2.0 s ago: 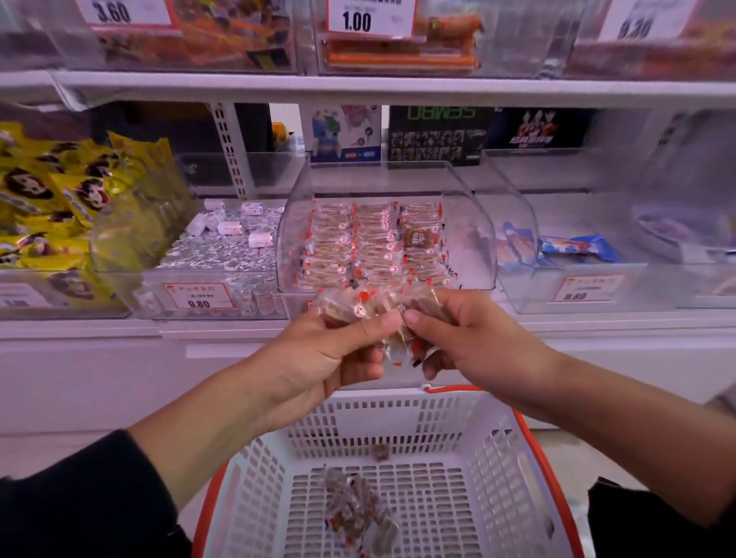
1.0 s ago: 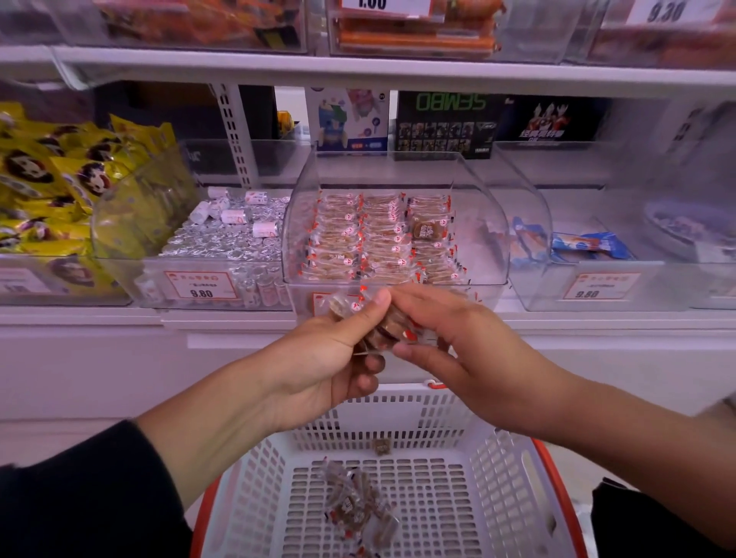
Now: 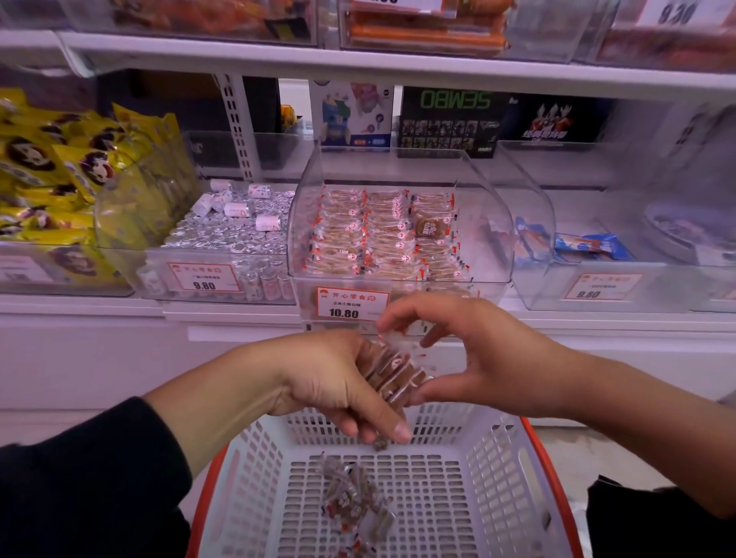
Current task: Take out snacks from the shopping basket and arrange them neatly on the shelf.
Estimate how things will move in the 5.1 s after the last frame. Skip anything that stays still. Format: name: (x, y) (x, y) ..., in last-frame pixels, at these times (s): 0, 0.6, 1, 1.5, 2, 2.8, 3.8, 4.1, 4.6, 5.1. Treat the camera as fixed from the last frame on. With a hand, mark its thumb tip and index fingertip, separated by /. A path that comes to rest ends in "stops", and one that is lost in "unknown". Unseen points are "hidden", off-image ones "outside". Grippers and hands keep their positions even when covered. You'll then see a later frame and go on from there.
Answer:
bunch of clear-wrapped brown snacks: (393, 372) (440, 233) (434, 221) (429, 225) (428, 222) hidden hidden hidden hidden hidden
bunch of clear-wrapped brown snacks: hidden hidden hidden hidden hidden outside outside outside (386, 550) (392, 496)
left hand: (406, 440)/(407, 415) (388, 216)/(392, 244) (347, 254)/(355, 246) (345, 252)/(355, 248) (348, 252)/(355, 255) (322, 527)/(295, 505) outside (386, 557)/outside outside/(350, 556) (360, 445)/(355, 472)
right hand: (404, 394)/(376, 325) (446, 265)/(435, 233) (435, 236)/(448, 220) (427, 244)/(425, 220) (430, 253)/(419, 197) (393, 540)/(396, 495) outside outside (409, 556)/(422, 552) (424, 499)/(407, 479)

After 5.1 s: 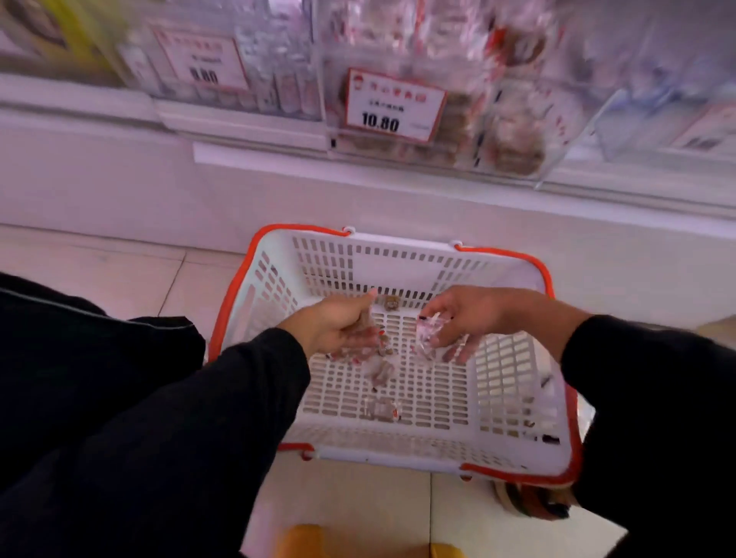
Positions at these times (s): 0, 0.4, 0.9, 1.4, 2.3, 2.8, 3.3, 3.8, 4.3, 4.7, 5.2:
bunch of clear-wrapped brown snacks: (403, 338) (435, 194) (440, 100) (445, 115) outside (513, 31) (517, 19) (512, 13) hidden hidden hidden
left hand: (375, 294)/(369, 315) (423, 215)/(427, 197) (459, 22)/(440, 138) (455, 217)/(457, 191) (419, 21)/outside (430, 29)/(426, 31) (428, 37)/(416, 58) (431, 35)/(417, 55) (441, 56)/(422, 64) (350, 303)/(345, 285) (352, 355)/(353, 305)
right hand: (434, 345)/(419, 327) (492, 215)/(469, 187) (480, 153)/(468, 108) (447, 168)/(436, 44) (524, 38)/outside (525, 53)/outside (527, 50)/(505, 14) (530, 64)/outside outside (385, 324)/(387, 321) (353, 368)/(358, 315)

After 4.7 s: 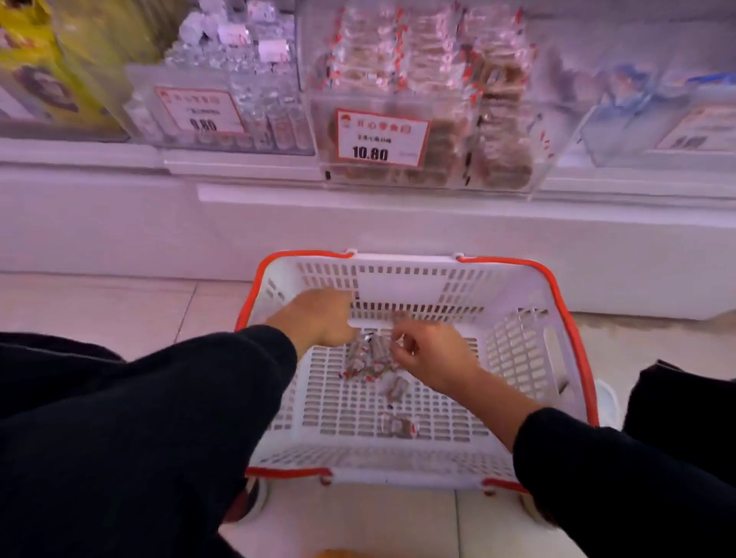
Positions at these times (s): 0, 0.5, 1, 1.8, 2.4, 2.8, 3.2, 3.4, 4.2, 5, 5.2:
bunch of clear-wrapped brown snacks: (368, 356) (365, 358) (381, 361) (383, 352) (391, 324) (431, 184) (441, 161) (437, 130) (460, 118) (509, 55) (513, 51)
left hand: (357, 326)/(351, 308) (364, 377)/(362, 327) (363, 368)/(353, 360) (362, 363)/(355, 345) (380, 329)/(381, 351) (419, 166)/(415, 231) (425, 84)/(481, 171) (408, 99)/(440, 144) (442, 59)/(494, 101) (395, 53)/(402, 56) (395, 52)/(399, 58)
right hand: (393, 345)/(395, 341) (366, 389)/(367, 336) (407, 374)/(401, 355) (418, 348)/(420, 339) (413, 315)/(403, 310) (453, 203)/(437, 167) (431, 193)/(446, 100) (420, 162)/(422, 90) (437, 161)/(434, 125) (531, 106)/(533, 104) (525, 92)/(523, 78)

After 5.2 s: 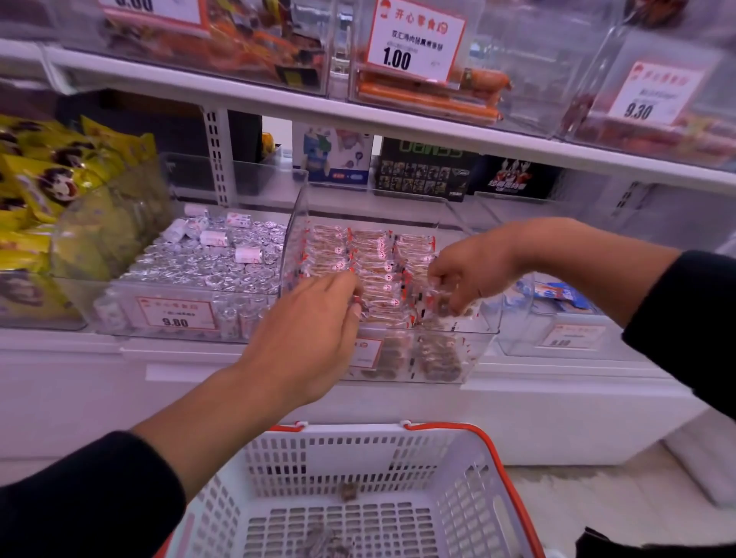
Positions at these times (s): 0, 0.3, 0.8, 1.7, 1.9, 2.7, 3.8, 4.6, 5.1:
bunch of clear-wrapped brown snacks: (325, 543) (325, 543) (325, 543) (325, 543) (325, 543) outside (339, 549) (374, 517) (413, 468)
left hand: (357, 299)/(359, 300) (364, 306)/(364, 305) (365, 305)/(363, 304) (369, 366)/(360, 370) (304, 493)/(299, 471) outside/(319, 532) (313, 529)/(311, 530) (357, 528)/(355, 505) (412, 448)/(401, 426)
right hand: (448, 316)/(445, 305) (432, 317)/(437, 295) (451, 322)/(429, 268) (431, 309)/(426, 316) (375, 549)/(363, 516) outside (345, 546)/(353, 556) (363, 481)/(365, 507) (402, 336)/(364, 428)

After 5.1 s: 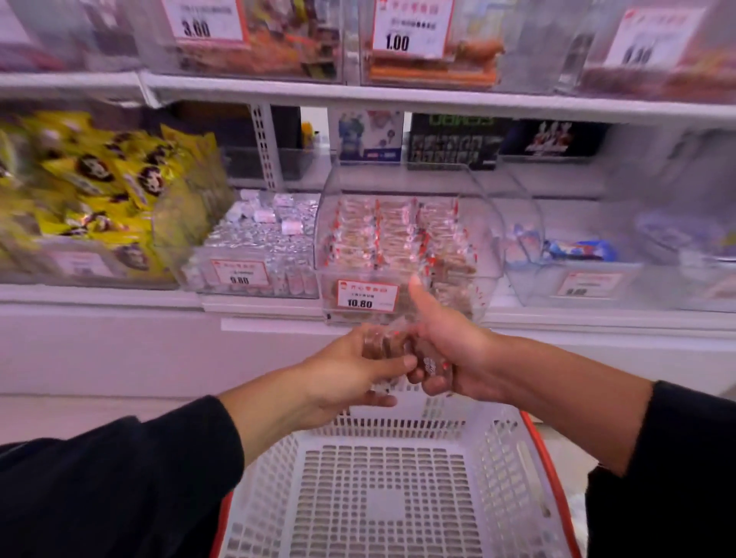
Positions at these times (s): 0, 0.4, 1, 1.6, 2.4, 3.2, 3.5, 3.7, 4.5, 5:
bunch of clear-wrapped brown snacks: (403, 351) (401, 303) (418, 293) (393, 290) (419, 264) (465, 226) (455, 237) (450, 247) (455, 260) (454, 260)
left hand: (418, 362)/(413, 349) (413, 307)/(411, 302) (433, 295)/(452, 301) (421, 313)/(432, 295) (392, 220)/(434, 262) (414, 221)/(426, 215) (415, 250)/(425, 241) (418, 251)/(427, 243) (441, 262)/(447, 274) (439, 264)/(432, 286)
right hand: (409, 275)/(379, 345) (431, 262)/(402, 298) (425, 282)/(423, 254) (413, 306)/(390, 260) (420, 299)/(425, 248) (477, 247)/(464, 226) (457, 266)/(457, 242) (456, 276)/(450, 251) (458, 275)/(453, 267) (463, 272)/(453, 268)

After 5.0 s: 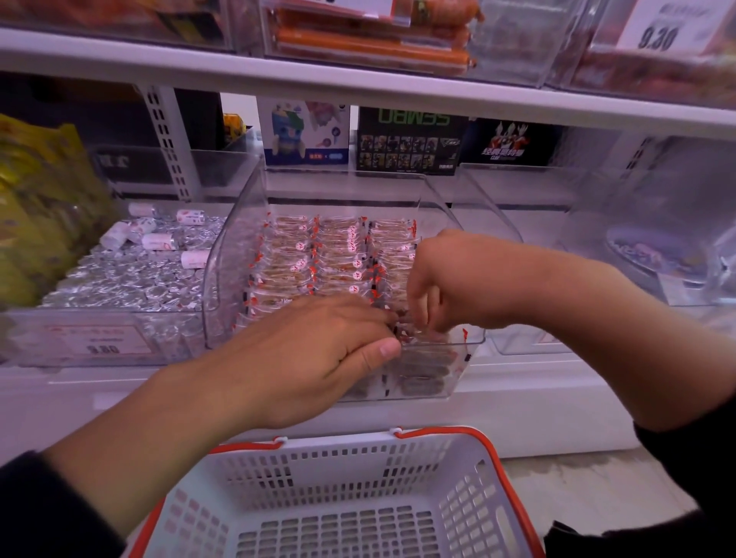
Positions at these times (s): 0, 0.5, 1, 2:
clear plastic bin with 10.80 price tag: (347, 293) (343, 293) (343, 263) (346, 264)
left hand: (398, 341)/(388, 355) (323, 366)/(296, 346) (306, 310)/(286, 299) (316, 347)/(311, 299)
right hand: (430, 332)/(416, 327) (403, 366)/(391, 349) (398, 300)/(391, 295) (378, 376)/(363, 295)

